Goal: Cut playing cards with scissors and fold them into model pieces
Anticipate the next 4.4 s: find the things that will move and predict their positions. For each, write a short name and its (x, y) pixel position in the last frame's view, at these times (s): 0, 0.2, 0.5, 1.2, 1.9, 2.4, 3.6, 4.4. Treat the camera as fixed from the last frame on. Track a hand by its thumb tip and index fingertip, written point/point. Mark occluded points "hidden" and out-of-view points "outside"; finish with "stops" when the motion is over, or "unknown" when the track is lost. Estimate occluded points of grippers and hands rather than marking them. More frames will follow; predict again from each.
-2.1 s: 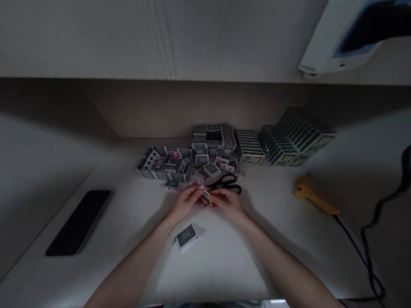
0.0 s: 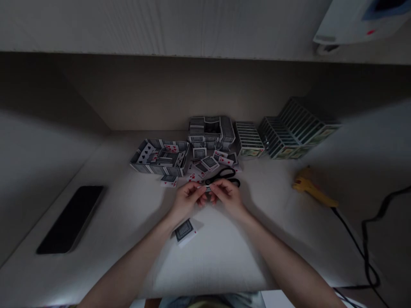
red diamond playing card: (207, 188) (207, 189) (206, 189) (207, 190) (207, 195) (203, 201) stops
left hand: (207, 187)/(204, 191) (206, 188)/(204, 192) (208, 190)/(205, 193) (206, 189)/(202, 198) (204, 191)/(202, 201) (204, 187)/(200, 195) (203, 187)/(200, 196) (203, 191)/(199, 201)
right hand: (211, 186)/(212, 189) (212, 187)/(213, 189) (211, 187)/(213, 190) (211, 186)/(213, 191) (208, 191)/(208, 197) (203, 197)/(205, 203) stops

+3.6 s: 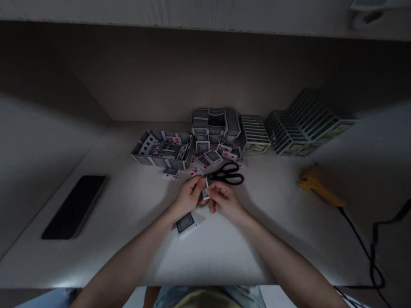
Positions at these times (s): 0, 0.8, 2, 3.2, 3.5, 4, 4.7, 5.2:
red diamond playing card: (205, 191) (206, 192) (207, 193) (214, 199) (213, 199) (211, 192) stops
left hand: (205, 181)/(202, 190) (205, 185)/(201, 195) (207, 184)/(206, 194) (215, 193)/(218, 202) (215, 192)/(217, 203) (209, 186)/(209, 196) (206, 186)/(203, 194) (209, 190)/(206, 200)
right hand: (206, 190)/(208, 194) (207, 190)/(208, 195) (209, 185)/(208, 195) (212, 184)/(216, 194) (212, 183)/(216, 192) (215, 181)/(216, 188) (211, 185)/(213, 191) (213, 183)/(217, 193)

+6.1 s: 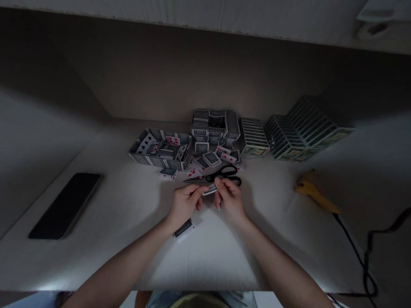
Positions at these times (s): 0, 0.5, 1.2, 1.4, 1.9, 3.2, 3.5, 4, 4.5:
red diamond playing card: (210, 189) (205, 181) (207, 187) (207, 188) (208, 189) (204, 185) (203, 188) (206, 185) (205, 182)
left hand: (206, 187)/(204, 199) (197, 181)/(198, 173) (205, 188)/(201, 195) (206, 189)/(200, 198) (206, 191)/(201, 200) (203, 183)/(203, 185) (199, 184)/(203, 185) (203, 181)/(202, 190) (201, 183)/(199, 192)
right hand: (217, 181)/(217, 191) (211, 185)/(210, 180) (204, 192)/(207, 201) (204, 193)/(205, 200) (205, 194)/(207, 201) (210, 188)/(200, 189) (211, 187)/(202, 189) (211, 185)/(207, 190) (229, 176)/(226, 175)

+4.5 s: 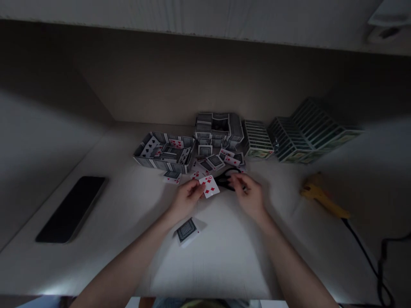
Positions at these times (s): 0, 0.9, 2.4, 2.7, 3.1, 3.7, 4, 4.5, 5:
red diamond playing card: (209, 186) (208, 185) (210, 197) (203, 192) (204, 194) (193, 189) (199, 189) (200, 185) (187, 171)
black-handled scissors: (225, 179) (224, 182) (213, 179) (209, 183) (210, 179) (209, 180) (211, 181) (217, 179) (210, 183)
left hand: (206, 187)/(204, 195) (203, 190)/(201, 197) (211, 193)/(206, 198) (205, 188)/(203, 194) (205, 191)/(201, 196) (195, 190)/(190, 195) (200, 192)/(197, 196) (199, 182)/(199, 185) (186, 174)/(185, 176)
right hand: (234, 180)/(230, 178) (234, 187)/(231, 181) (226, 183)/(228, 191) (221, 188)/(222, 193) (224, 192)/(224, 198) (229, 198)/(220, 190) (231, 193)/(212, 194) (226, 194)/(219, 190) (216, 197)/(210, 193)

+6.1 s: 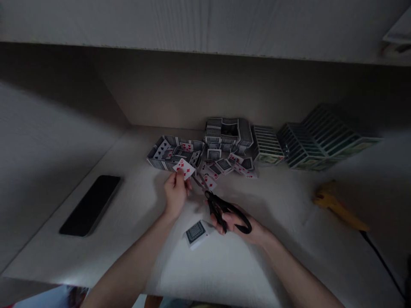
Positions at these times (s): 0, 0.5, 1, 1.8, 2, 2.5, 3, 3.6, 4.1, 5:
red diamond playing card: (184, 169) (195, 175) (200, 178) (200, 178) (200, 178) (199, 178) (199, 178) stops
left hand: (183, 169)/(186, 180) (195, 176)/(196, 187) (199, 179)/(199, 191) (199, 180)/(200, 191) (198, 180)/(199, 192) (198, 180)/(199, 192) (198, 179)/(197, 192) (194, 177)/(195, 185) stops

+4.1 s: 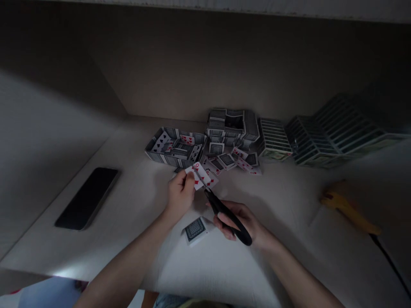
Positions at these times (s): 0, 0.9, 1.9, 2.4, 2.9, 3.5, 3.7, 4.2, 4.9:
red diamond playing card: (197, 175) (197, 176) (197, 176) (195, 176) (198, 175) (194, 179) (187, 173) hidden hidden
black-handled scissors: (216, 203) (216, 204) (216, 204) (222, 193) (227, 190) (230, 189) (230, 184) (233, 180) (233, 180)
left hand: (193, 173)/(194, 183) (193, 173)/(194, 182) (193, 173)/(195, 181) (193, 172)/(194, 183) (201, 177)/(199, 182) (192, 167)/(190, 168) (183, 161)/(181, 163) (186, 158)/(192, 148) (202, 177)/(206, 177)
right hand: (220, 215)/(209, 210) (219, 215)/(211, 212) (215, 216)/(206, 208) (221, 205)/(219, 189) (237, 201)/(231, 184) (241, 199)/(233, 182) (238, 195)/(233, 178) (239, 191)/(235, 175) (239, 191)/(236, 174)

